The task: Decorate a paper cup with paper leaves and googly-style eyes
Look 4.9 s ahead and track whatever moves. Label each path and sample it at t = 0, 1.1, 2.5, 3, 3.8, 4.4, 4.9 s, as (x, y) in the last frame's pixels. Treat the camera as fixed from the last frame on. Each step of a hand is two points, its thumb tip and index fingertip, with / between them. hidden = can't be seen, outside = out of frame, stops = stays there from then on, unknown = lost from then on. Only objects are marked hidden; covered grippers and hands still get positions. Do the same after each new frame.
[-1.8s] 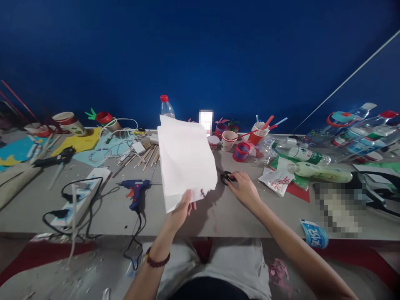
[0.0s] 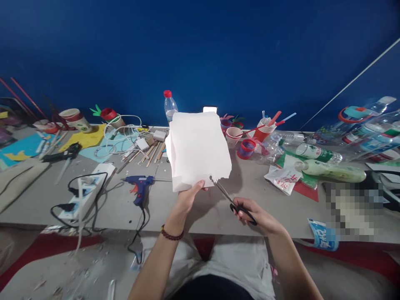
white paper sheet: (198, 150) hidden (211, 153) (219, 149) (224, 153) (219, 153) (234, 168)
black-handled scissors: (231, 201) (225, 196) (223, 195) (225, 196) (223, 198) (210, 206) (215, 209)
right hand: (236, 212)/(238, 214) (226, 203)/(229, 205) (221, 203)/(222, 206) (223, 202)/(226, 205) (220, 207)/(224, 211) (204, 217)/(209, 223) (204, 217)/(212, 224)

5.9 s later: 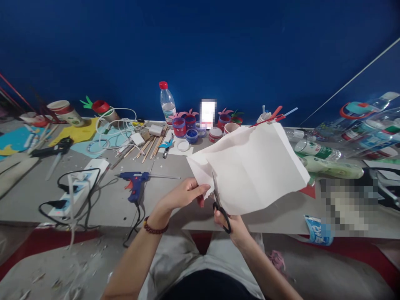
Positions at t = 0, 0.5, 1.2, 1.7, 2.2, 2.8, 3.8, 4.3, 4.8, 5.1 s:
white paper sheet: (251, 169) (245, 164) (259, 174) (276, 180) (253, 160) (241, 156) (240, 164) (238, 164) (249, 169) (250, 171)
black-handled scissors: (218, 203) (219, 198) (218, 199) (219, 194) (221, 188) (217, 198) (217, 192) stops
left hand: (210, 186)/(204, 202) (214, 180)/(208, 194) (211, 180)/(204, 195) (210, 176)/(201, 190) (216, 173)/(214, 186) (210, 173)/(209, 185) (210, 172)/(206, 187) (211, 174)/(208, 189) (210, 175)/(204, 190) (212, 176)/(204, 188)
right hand: (214, 210)/(216, 212) (214, 204)/(215, 207) (214, 204)/(219, 212) (214, 199)/(226, 207) (214, 193)/(218, 198) (218, 200)/(209, 206) (218, 193)/(212, 206) (216, 192)/(211, 204) (218, 195)/(213, 202) (217, 194)/(216, 202)

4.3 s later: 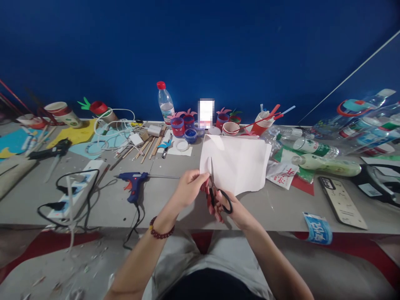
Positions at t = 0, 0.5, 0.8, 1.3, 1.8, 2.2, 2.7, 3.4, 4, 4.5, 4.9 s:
white paper sheet: (236, 163) (248, 168) (249, 170) (256, 174) (258, 171) (258, 171) (261, 165) (248, 168) (230, 184) (230, 194) (234, 195)
black-handled scissors: (215, 188) (216, 188) (218, 189) (218, 190) (221, 184) (220, 182) (227, 178) (224, 178) (223, 180) stops
left hand: (210, 173)/(207, 189) (209, 175)/(203, 190) (211, 175)/(203, 188) (209, 175)/(200, 188) (213, 168)/(212, 180) (207, 166)/(206, 179) (211, 158)/(206, 173) (205, 155)/(200, 170) (209, 161)/(198, 172) (212, 157)/(209, 169) (218, 163)/(216, 173)
right hand: (215, 192)/(210, 203) (217, 194)/(213, 201) (216, 193)/(215, 201) (214, 194)/(218, 201) (218, 188)/(218, 197) (216, 187)/(220, 197) (225, 184)/(230, 194) (224, 184)/(226, 193) (224, 186)/(223, 195) (220, 180)/(221, 191) (220, 180)/(219, 192)

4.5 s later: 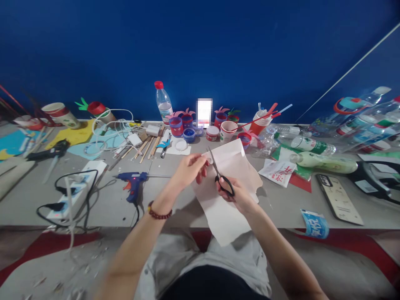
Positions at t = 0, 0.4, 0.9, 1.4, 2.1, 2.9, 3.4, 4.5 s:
white paper sheet: (227, 192) (231, 192) (231, 197) (229, 200) (226, 203) (211, 213) stops
small white paper cutout: hidden hidden hidden hidden hidden (215, 159) (224, 155) (218, 165)
left hand: (210, 156)/(207, 168) (216, 162)/(214, 172) (214, 163)/(211, 172) (216, 161)/(210, 171) (215, 164)/(207, 171) (220, 160)/(214, 171) (221, 161)/(210, 164) (219, 169)/(216, 178)
right hand: (218, 178)/(219, 190) (218, 178)/(218, 190) (217, 179)/(220, 189) (220, 177)/(220, 188) (219, 181)/(226, 191) (222, 177)/(225, 187) (225, 173)/(217, 188) (222, 179)/(222, 192)

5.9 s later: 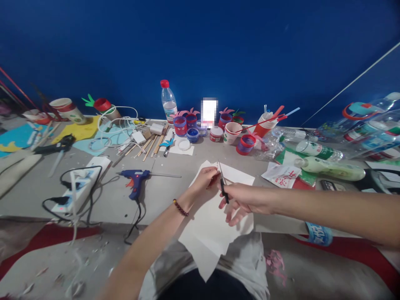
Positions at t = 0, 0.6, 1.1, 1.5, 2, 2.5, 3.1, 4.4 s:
black-handled scissors: (223, 184) (224, 184) (231, 180) (229, 176) (223, 169) (221, 169) (224, 171) (230, 167)
small white paper cutout: (218, 169) (220, 173) (222, 171) (218, 166) (215, 159) stops
left hand: (219, 174)/(214, 180) (222, 177)/(218, 181) (222, 176)/(220, 182) (220, 170)/(217, 177) (215, 162)/(213, 169) (216, 162)/(212, 170) (215, 164)/(210, 172) (218, 162)/(214, 172)
right hand: (214, 184)/(218, 192) (214, 189)/(221, 196) (227, 180)/(234, 196) (228, 178)/(230, 189) (221, 169)/(224, 179) (221, 169)/(221, 179) (224, 172)/(226, 181) (226, 169)/(228, 176)

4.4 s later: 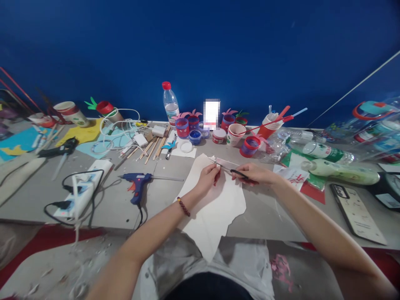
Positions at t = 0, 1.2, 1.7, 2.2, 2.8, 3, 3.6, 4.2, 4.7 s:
black-handled scissors: (234, 171) (232, 170) (233, 166) (233, 166) (233, 166) (233, 166) (233, 165) stops

